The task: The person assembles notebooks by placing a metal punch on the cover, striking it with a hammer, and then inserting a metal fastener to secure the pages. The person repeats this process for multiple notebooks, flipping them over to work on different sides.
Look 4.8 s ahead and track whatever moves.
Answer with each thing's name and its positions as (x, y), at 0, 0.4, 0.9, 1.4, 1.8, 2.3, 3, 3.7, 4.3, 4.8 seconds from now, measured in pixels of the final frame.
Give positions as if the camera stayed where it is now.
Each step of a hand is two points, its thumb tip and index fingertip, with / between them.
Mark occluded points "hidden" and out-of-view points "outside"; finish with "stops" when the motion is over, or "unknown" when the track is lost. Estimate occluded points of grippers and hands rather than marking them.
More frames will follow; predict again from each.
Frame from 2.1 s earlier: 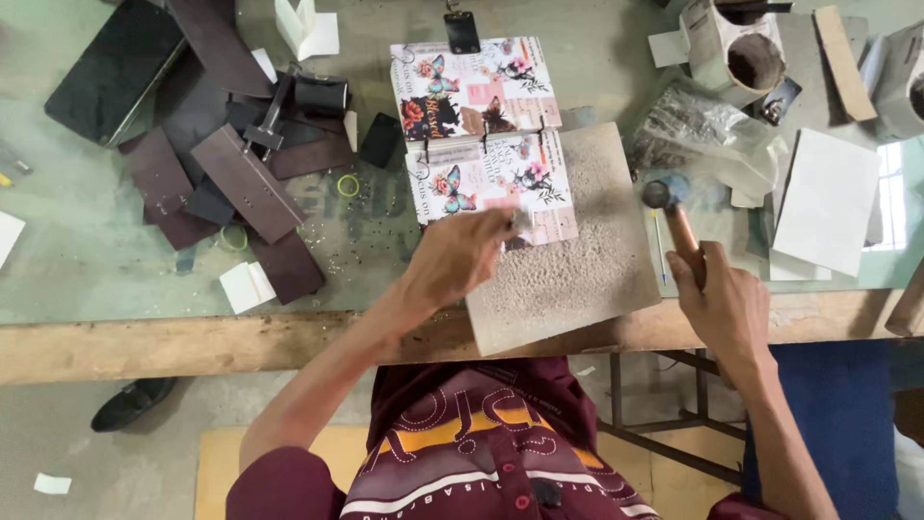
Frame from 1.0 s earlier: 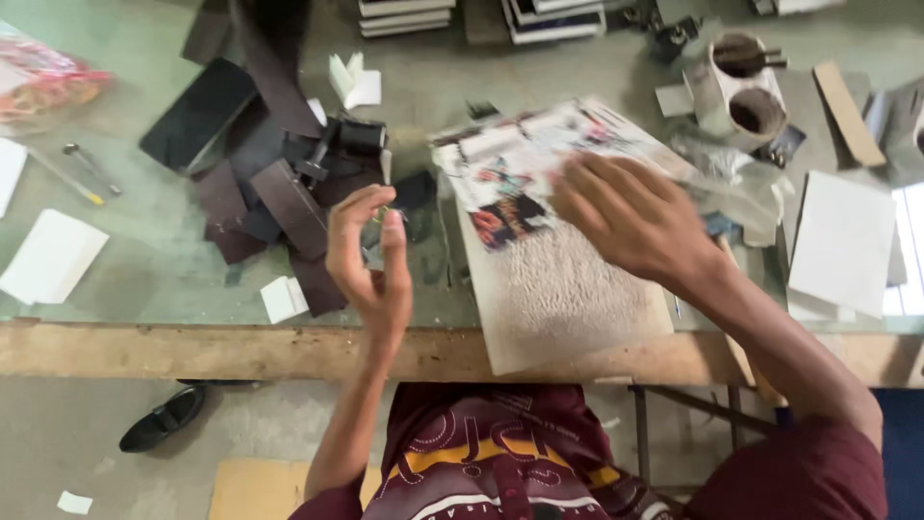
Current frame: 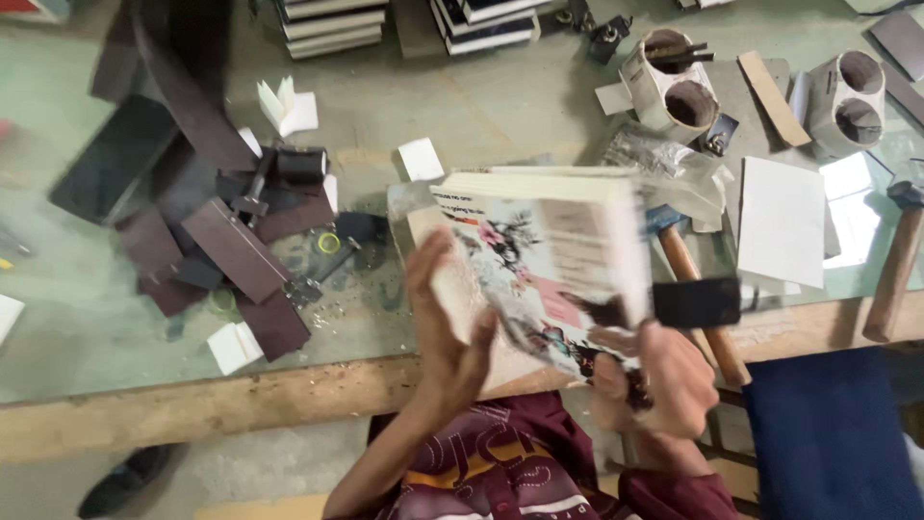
butterfly-print notebook with black clasp: (546, 274) (508, 280) (516, 283) (502, 296) (490, 301) (489, 300) (486, 301) (487, 296) stops
left hand: (490, 313)/(442, 255) (498, 288)/(427, 221) (498, 286)/(442, 217) (457, 319)/(414, 242) (425, 336)/(380, 260) (434, 363)/(352, 293) (418, 365)/(355, 290) (426, 353)/(371, 295) (433, 347)/(370, 289) (428, 355)/(366, 291)
right hand: (603, 344)/(648, 305) (539, 346)/(554, 300) (517, 388)/(532, 329) (522, 412)/(538, 321) (552, 335)/(551, 319) (586, 334)/(594, 316) (589, 324)/(604, 309) (589, 327)/(606, 312) (590, 328)/(610, 315) (601, 326)/(620, 313)

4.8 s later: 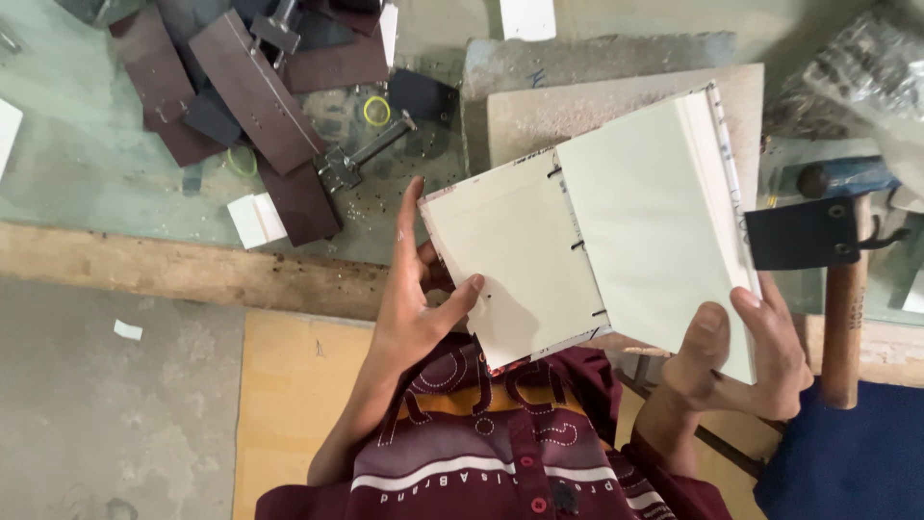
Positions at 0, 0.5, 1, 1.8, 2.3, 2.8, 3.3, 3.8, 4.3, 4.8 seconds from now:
butterfly-print notebook with black clasp: (582, 235) (576, 227) (556, 31) (571, 0) (565, 15) outside stops
hammer with blue head and wooden handle: (846, 277) (846, 277) (846, 277) (846, 277) (846, 277) (846, 277) (846, 277) (846, 277) (846, 277) (902, 247)
metal two-prong punch: (365, 152) (365, 152) (365, 152) (365, 152) (365, 152) (386, 123) (615, 44) (600, 42) (609, 66) (617, 77)
left hand: (476, 282)/(411, 184) (473, 257)/(417, 188) (403, 104)/(383, 59) (592, 75)/(655, 31) (584, 133)/(639, 92) (382, 140)/(366, 109) (604, 37)/(619, 18) (619, 61)/(628, 9) (600, 90)/(615, 66) (594, 108)/(603, 79)
right hand: (718, 303)/(752, 292) (698, 291)/(722, 276) (744, 146)/(784, 112) (679, 211)/(687, 162) (654, 199)/(690, 148) (643, 193)/(655, 144) (647, 197)/(659, 141) (648, 200)/(659, 146) (798, 241)/(881, 225) outside/(844, 242)

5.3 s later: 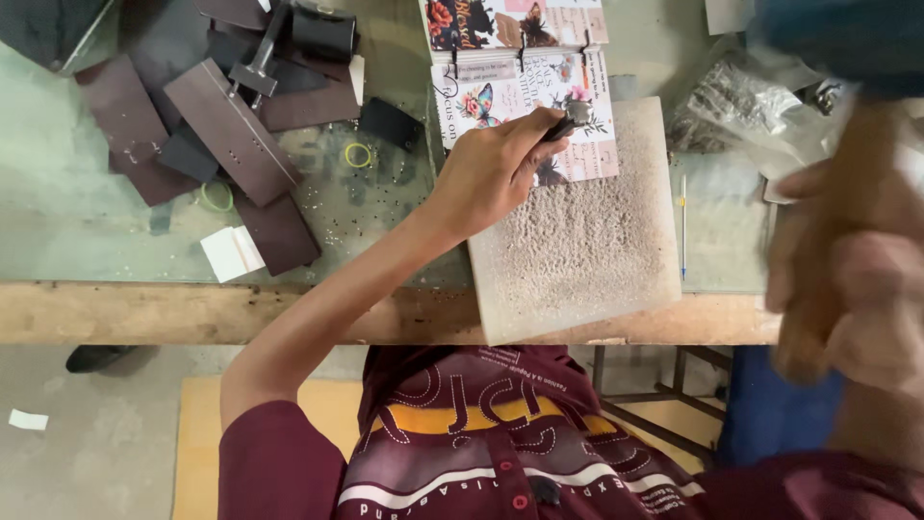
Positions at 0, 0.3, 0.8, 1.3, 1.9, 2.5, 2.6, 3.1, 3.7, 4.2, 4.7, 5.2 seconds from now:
butterfly-print notebook with black clasp: (517, 58) (517, 58) (517, 58) (517, 58) (585, 76) (593, 256) (592, 283) (564, 370) (562, 375) (558, 362) (455, 269) (609, 301)
hammer with blue head and wooden handle: (852, 166) (662, 246) (753, 237) (746, 268) stops
metal two-prong punch: (566, 123) (565, 125) (559, 137) (518, 83) (382, 173) stops
left hand: (551, 148)/(555, 125) (546, 140)/(554, 126) (539, 152)/(549, 135) (541, 103)/(556, 96) (390, 161)/(364, 135) (470, 245)/(499, 255) (466, 260)/(503, 274) (459, 325)/(505, 333) (461, 344)/(503, 351) (460, 335)/(482, 346) (434, 302)/(442, 256) (545, 276)/(537, 251)
right hand: (770, 229)/(708, 201) (669, 263)/(658, 269) (736, 258)/(761, 258) (584, 182)/(604, 120) (747, 73)/(754, 42) (789, 211)/(794, 128) (795, 237)/(778, 164) (650, 311)/(625, 243) (637, 329)/(615, 277) (652, 319)/(641, 279) (634, 323)/(627, 323) (677, 445)/(753, 410)

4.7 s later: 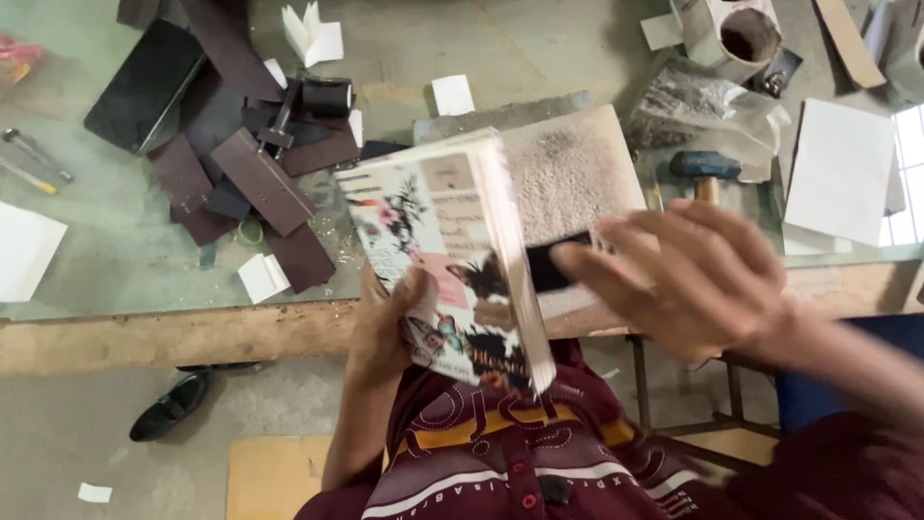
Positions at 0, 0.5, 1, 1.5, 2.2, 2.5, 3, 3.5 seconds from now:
butterfly-print notebook with black clasp: (448, 263) (569, 264) (542, 205) (568, 197) (491, 222) (460, 222) (420, 236) (399, 262)
left hand: (424, 274)/(436, 252) (516, 245)/(516, 239) (413, 221)/(434, 197) (438, 234)/(453, 226) (483, 254)/(452, 208) (462, 253)/(432, 211) (423, 274)/(380, 227) (412, 297)/(399, 252)
right hand: (590, 271)/(574, 256) (642, 379)/(692, 325) (582, 260)/(584, 219) (601, 251)/(606, 225) (580, 268)/(585, 228) (536, 257)/(552, 231) (503, 260)/(523, 221) (470, 282)/(504, 213)

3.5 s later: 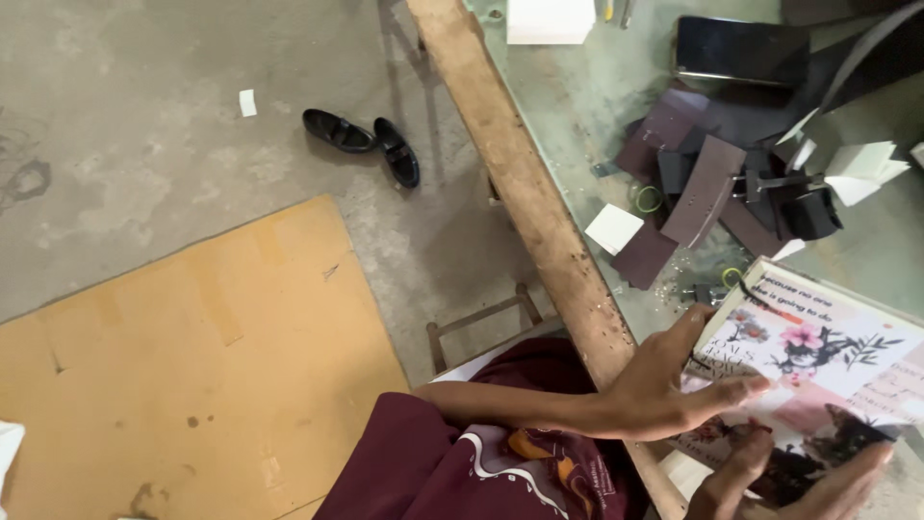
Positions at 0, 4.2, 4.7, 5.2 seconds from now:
right hand: (762, 428)/(886, 451) outside outside outside

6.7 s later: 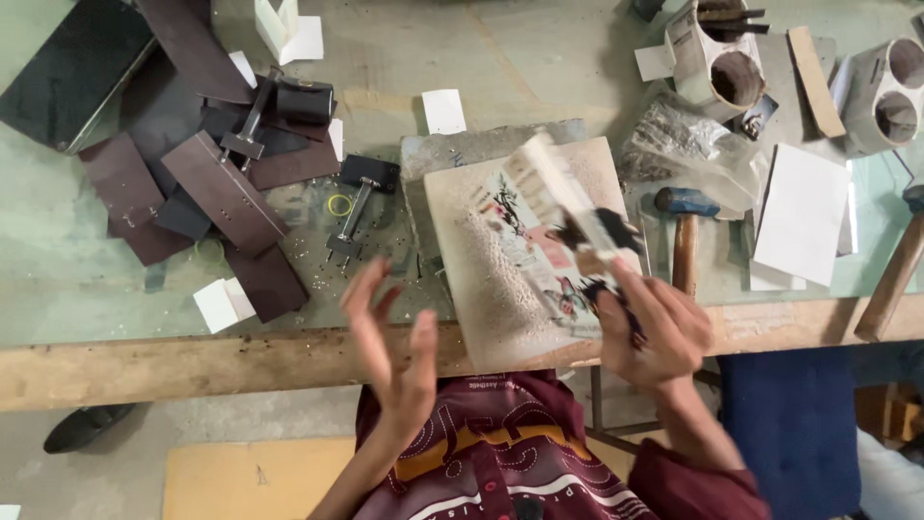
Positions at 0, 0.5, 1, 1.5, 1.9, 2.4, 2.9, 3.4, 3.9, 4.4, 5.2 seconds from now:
butterfly-print notebook with black clasp: (563, 238) (608, 300) (612, 333) (585, 326) (574, 307) (559, 319) (612, 342) (601, 345) (553, 312) (563, 311) (611, 330)
left hand: (428, 316)/(387, 272) (572, 329)/(542, 282) (579, 338)/(548, 301) (548, 336)/(522, 293) (510, 303)/(504, 272) (522, 329)/(511, 285) (586, 352)/(557, 305) (584, 359)/(549, 303) (502, 303)/(490, 272) (505, 307)/(499, 274) (599, 339)/(563, 286)
right hand: (615, 294)/(624, 267) (584, 311)/(594, 287) (591, 328)/(592, 294) (593, 328)/(598, 293) (652, 329)/(657, 303) (652, 327)/(662, 301) (589, 322)/(585, 299) (586, 330)/(590, 298) (640, 323)/(643, 304) (645, 330)/(648, 306) (578, 325)/(588, 300)

